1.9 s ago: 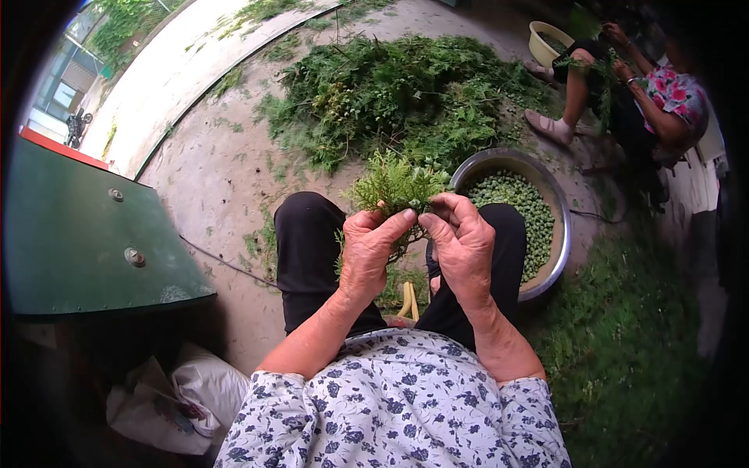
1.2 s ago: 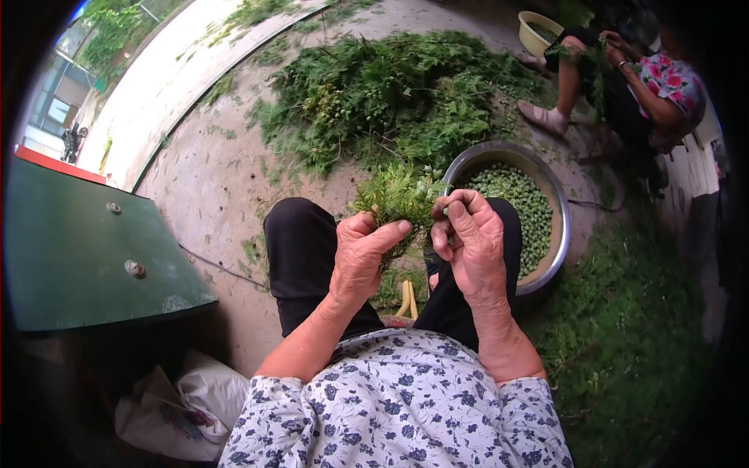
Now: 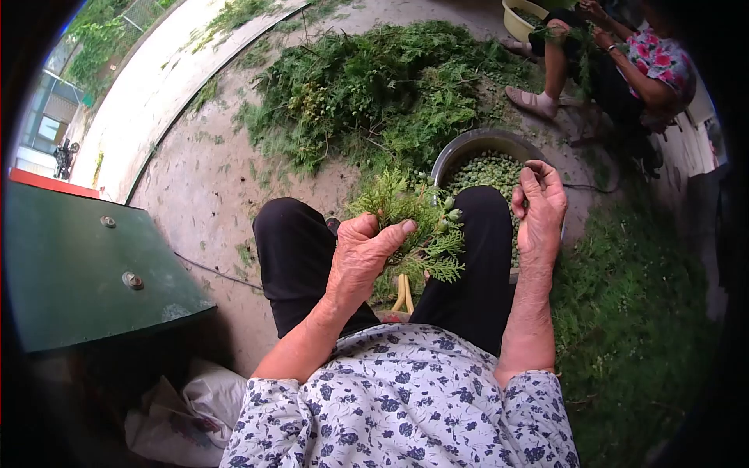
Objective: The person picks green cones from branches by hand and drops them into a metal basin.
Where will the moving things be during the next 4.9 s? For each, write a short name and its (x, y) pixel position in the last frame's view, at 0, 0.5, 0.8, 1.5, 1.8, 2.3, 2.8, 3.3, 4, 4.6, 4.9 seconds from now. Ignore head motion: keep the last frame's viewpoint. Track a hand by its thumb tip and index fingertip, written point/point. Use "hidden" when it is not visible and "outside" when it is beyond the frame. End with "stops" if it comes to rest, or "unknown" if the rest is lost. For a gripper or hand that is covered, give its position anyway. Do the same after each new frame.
small cypress sprig: (412, 220) (415, 220) (393, 214) (399, 218) (396, 216) (400, 217) (430, 212) (422, 200) (407, 217) stops
left hand: (408, 224)/(379, 247) (406, 225)/(410, 230) (402, 230)/(410, 220) (405, 227)/(407, 223) (411, 231)/(408, 225) (419, 230)/(417, 222) (421, 209)/(427, 205) (400, 200)/(405, 191) (412, 221)/(414, 210) (417, 235)/(422, 225) (421, 233)/(423, 225)
right hand: (529, 167)/(527, 166) (506, 189)/(503, 176) (416, 226)/(412, 211) (444, 215)/(438, 204) (423, 226)/(419, 213) (421, 223)/(419, 215) (536, 177)/(535, 169) (477, 202)/(469, 204) (426, 221)/(430, 210) (433, 205)/(431, 194) (434, 200)/(429, 198)

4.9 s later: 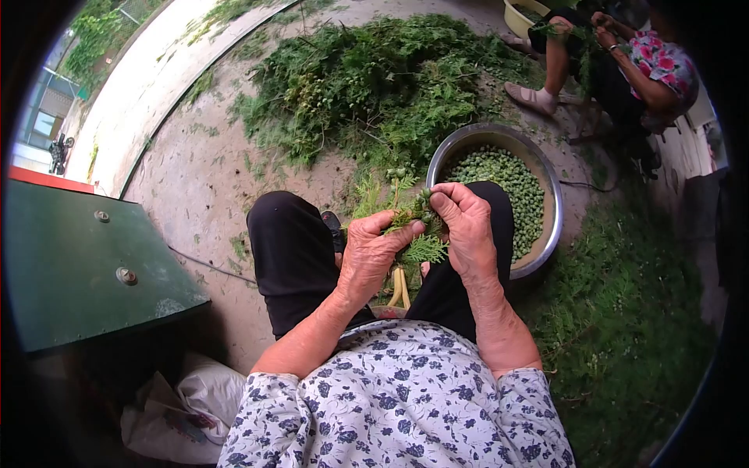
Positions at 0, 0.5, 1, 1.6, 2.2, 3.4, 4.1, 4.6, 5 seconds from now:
small cypress sprig: (404, 216) (397, 223) (382, 224) (360, 220) (363, 217) (390, 223) (346, 222) (363, 214) (367, 197)
left hand: (421, 229)/(423, 221) (410, 231)/(413, 225) (415, 243)/(408, 232) (399, 261)/(411, 229) (399, 263)/(412, 229) (405, 231)/(402, 225) (325, 193)/(346, 212) (351, 185)/(358, 200) (443, 244)/(443, 220)
right hand: (435, 195)/(430, 193) (450, 196)/(440, 186) (486, 171)/(475, 172) (425, 229)/(421, 211) (437, 217)/(431, 207) (413, 224)/(412, 217) (556, 188)/(559, 178) (383, 240)/(380, 213) (397, 245)/(400, 226)

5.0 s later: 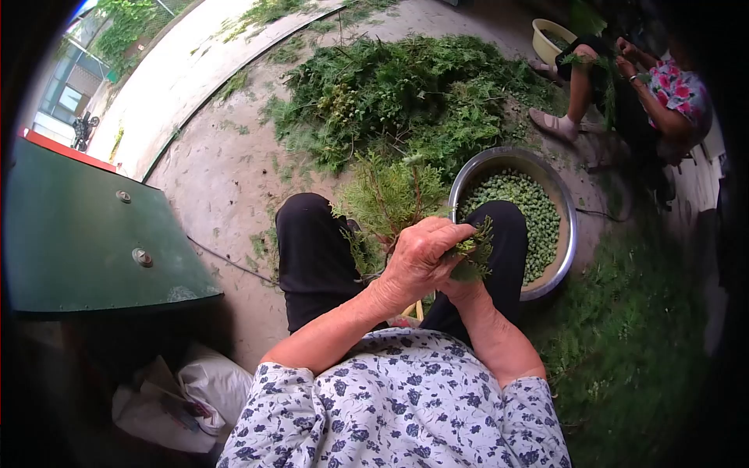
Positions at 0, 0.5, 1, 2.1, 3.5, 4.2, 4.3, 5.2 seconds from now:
small cypress sprig: (398, 205) (378, 193) (361, 176) (358, 102) (354, 103) (362, 104) (361, 103) (368, 109)
left hand: (465, 253)/(467, 230) (447, 248)/(468, 221) (419, 236)/(439, 216) (343, 87)/(332, 79) (333, 76)/(337, 80) (330, 80)/(338, 78) (334, 80)/(343, 78) (347, 81)/(350, 82)
right hand: (420, 253)/(425, 235) (427, 219)/(420, 213) (379, 176)/(392, 183) (349, 83)/(348, 86) (347, 88)/(352, 86) (350, 87)/(350, 91) (349, 86)/(349, 93) (358, 91)/(363, 97)

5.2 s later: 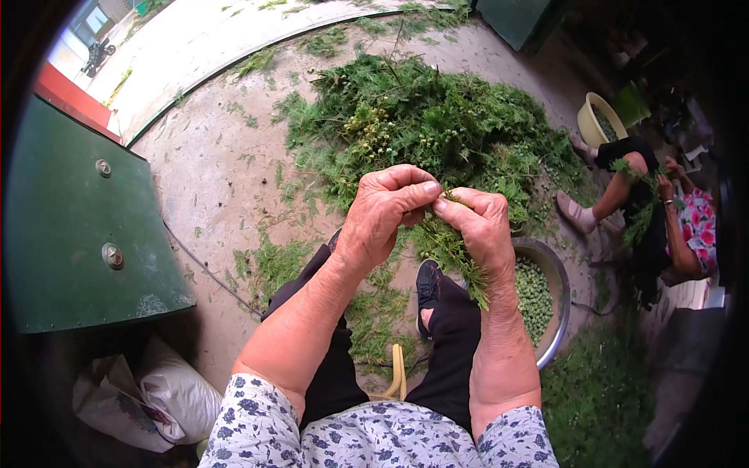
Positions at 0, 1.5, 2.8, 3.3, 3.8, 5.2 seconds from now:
small cypress sprig: (448, 240) (472, 205) (341, 139) (341, 139) (365, 135) (303, 130)
left hand: (434, 187)/(434, 184) (415, 179)/(415, 186) (381, 152)/(388, 145) (396, 159)/(407, 156) (410, 167)/(429, 170) (339, 146)/(367, 142)
right hand: (443, 204)/(443, 211) (533, 181)/(516, 168) (469, 182)/(448, 193) (435, 180)/(407, 176) (428, 179)/(416, 172) (517, 220)/(511, 211)

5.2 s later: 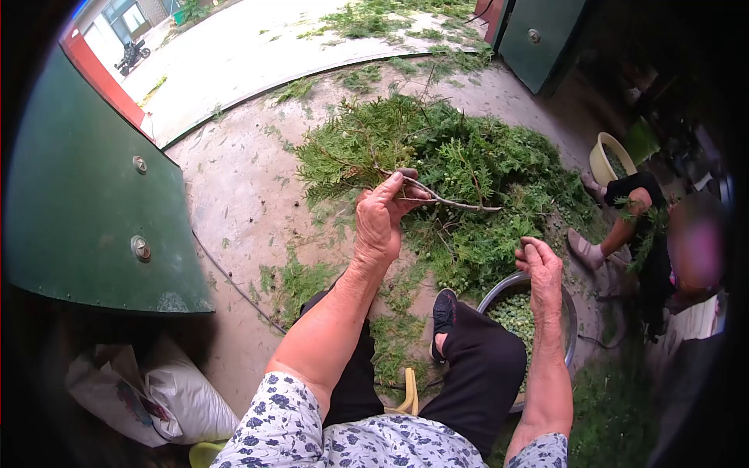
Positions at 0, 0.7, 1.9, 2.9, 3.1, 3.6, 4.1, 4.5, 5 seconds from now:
small cypress sprig: (363, 158) (393, 264) hidden hidden hidden hidden hidden hidden hidden
cypress branch with many green cones: hidden hidden (459, 267) (448, 267) (459, 266) (460, 223) (466, 220) (440, 196) (433, 190)
left hand: (392, 174)/(413, 173) (399, 189)/(402, 213) (391, 177)/(397, 180) (421, 182)/(424, 186) (421, 182)/(427, 186) (435, 196)/(437, 193) (445, 211)/(440, 222) (430, 200)/(429, 190) (419, 193)/(410, 184)
right hand: (528, 245)/(523, 238) (458, 260)/(460, 261) (498, 270)/(494, 268) (452, 274)/(453, 267) (464, 265)/(467, 259) (472, 246)/(467, 239) (453, 264)/(446, 245) (453, 245)/(446, 231) (424, 234)/(427, 233)

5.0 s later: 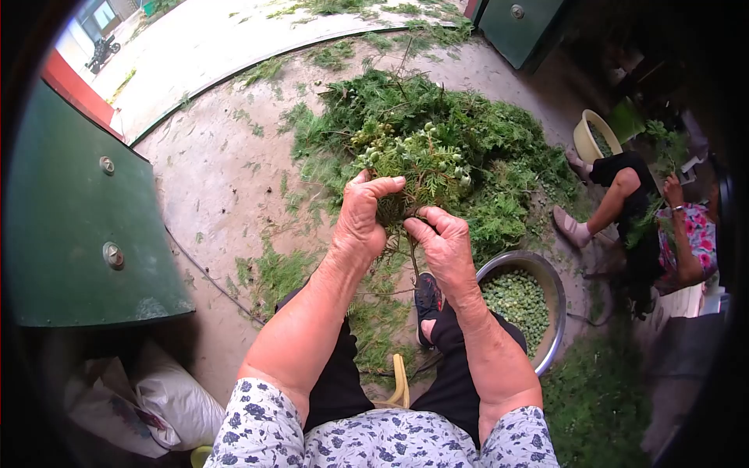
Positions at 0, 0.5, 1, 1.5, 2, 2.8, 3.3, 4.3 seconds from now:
cypress branch with many green cones: (415, 175) (448, 168) (467, 157) (423, 151) (405, 158) (422, 177) stops
left hand: (399, 178)/(389, 168) (395, 173)/(352, 138) (420, 184)/(418, 165) (422, 180)/(421, 173) (399, 165)/(410, 171) (439, 189)/(429, 201) (446, 187)/(436, 200) (454, 204)/(443, 190)
right hand: (406, 224)/(409, 222) (433, 202)/(433, 192) (447, 195)/(451, 194) (417, 212)/(424, 192) (413, 230)/(418, 214) (457, 188)/(464, 177) (460, 183)/(456, 178) (472, 175)/(465, 180)

